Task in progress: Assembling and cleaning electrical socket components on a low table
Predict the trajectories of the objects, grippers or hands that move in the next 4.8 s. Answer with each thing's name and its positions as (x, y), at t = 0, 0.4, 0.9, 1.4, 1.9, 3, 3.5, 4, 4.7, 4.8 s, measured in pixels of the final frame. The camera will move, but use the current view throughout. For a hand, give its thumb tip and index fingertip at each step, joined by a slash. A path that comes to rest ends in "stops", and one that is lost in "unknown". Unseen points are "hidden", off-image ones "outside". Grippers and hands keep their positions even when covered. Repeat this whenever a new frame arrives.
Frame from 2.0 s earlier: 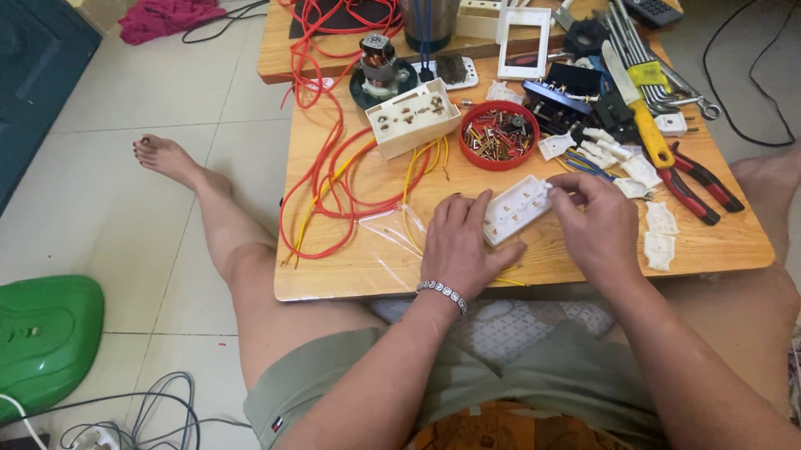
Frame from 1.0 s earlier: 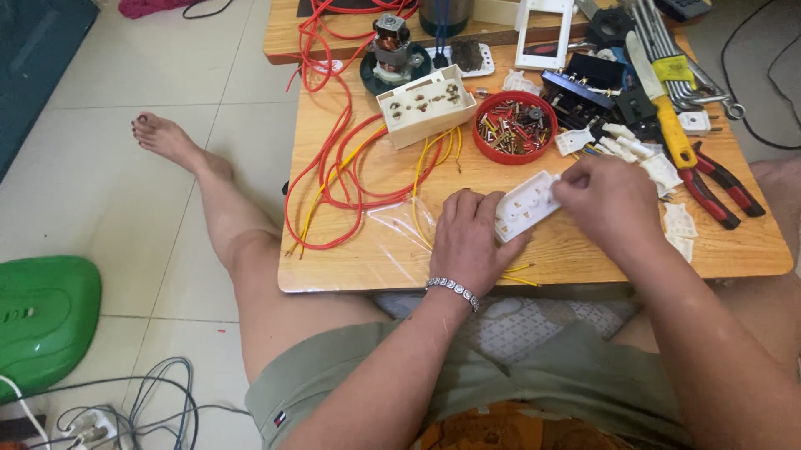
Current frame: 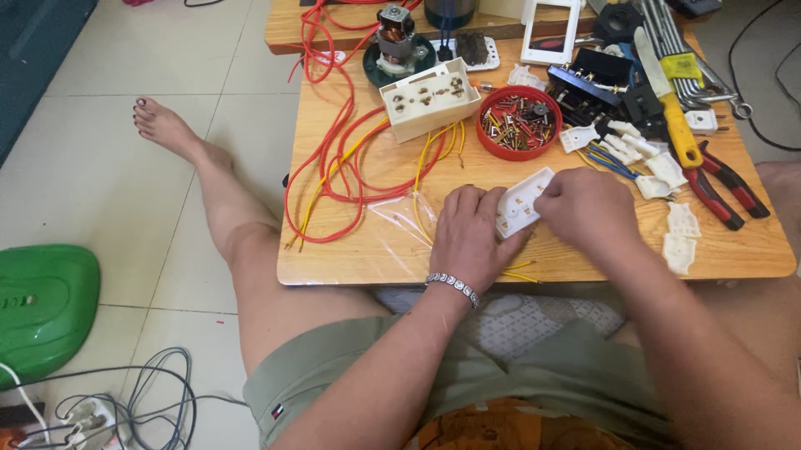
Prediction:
white plastic socket cover: (526, 202) (525, 200) (524, 200) (521, 203) (529, 201) (540, 206) (539, 216) (543, 215) (525, 217) (522, 218)
small white cleaning wipe: (541, 201) (539, 198) (536, 194) (503, 200) (549, 169) (527, 198) (531, 205) hidden hidden hidden
left hand: (525, 233)/(502, 193) (526, 231)/(502, 193) (522, 232)/(500, 192) (522, 234)/(500, 195) (523, 233)/(502, 192) (540, 249)/(511, 202) (535, 246)/(509, 197) (542, 242)/(507, 199) (534, 244)/(509, 201) (529, 241)/(507, 201)
right hand: (543, 204)/(549, 203) (547, 202)/(550, 200) (544, 197)/(545, 194) (512, 210)/(513, 204) (556, 180)/(561, 174) (533, 206)/(533, 197) (542, 213)/(543, 209) (545, 205)/(553, 203) (526, 211)/(533, 210) (520, 216)/(520, 209)

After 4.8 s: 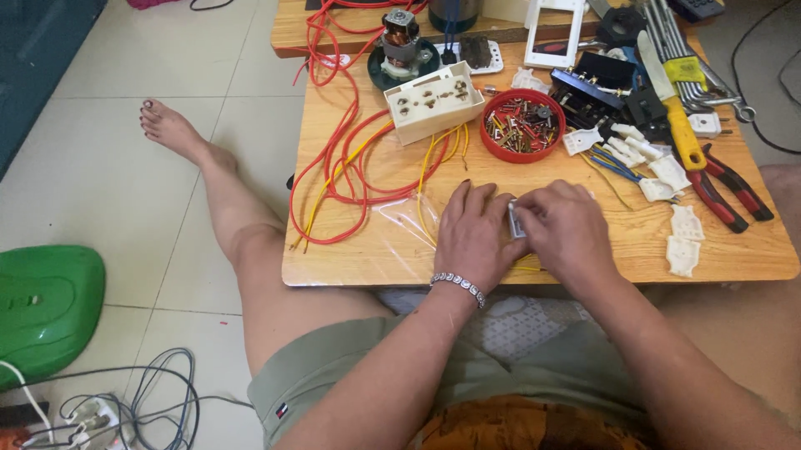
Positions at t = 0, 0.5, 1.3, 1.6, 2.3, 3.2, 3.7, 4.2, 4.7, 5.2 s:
white plastic socket cover: (523, 217) (535, 213) (542, 210) (541, 210) (542, 210) (544, 209) (529, 212) (535, 209) (532, 213) (551, 219)
small white cleaning wipe: hidden (528, 203) (551, 210) (535, 221) hidden (571, 193) (553, 189) (536, 185) (548, 183) (561, 181)
left hand: (530, 241)/(508, 201) (539, 241)/(508, 199) (538, 241)/(504, 199) (538, 239)/(504, 199) (540, 238)/(499, 200) (538, 236)/(500, 197) (534, 239)/(503, 197) (533, 237)/(501, 194) (539, 237)/(497, 195) (560, 261)/(516, 217)
right hand: (521, 216)/(521, 209) (536, 210)/(539, 205) (565, 210)/(562, 211) (543, 223)/(547, 220) (562, 205)/(575, 211) (578, 198)/(585, 197) (534, 207)/(529, 201) (547, 190)/(545, 180) (530, 195)/(529, 191) (571, 187)/(562, 178)

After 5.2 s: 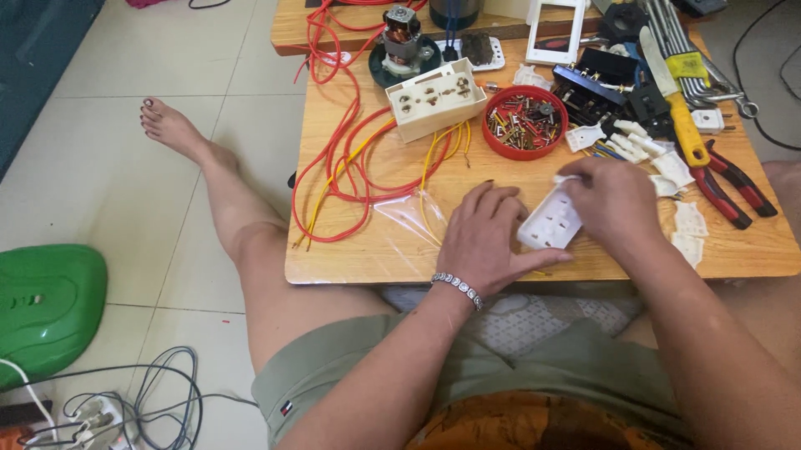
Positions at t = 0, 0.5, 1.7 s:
white plastic socket cover: (554, 219) (544, 231) (547, 245)
small white cleaning wipe: (564, 180) (517, 190) (527, 204)
left hand: (563, 260)/(520, 216) (554, 250)/(508, 197) (527, 219)/(511, 203)
right hand: (575, 186)/(566, 177) (530, 195)/(517, 189) (544, 207)/(539, 198)

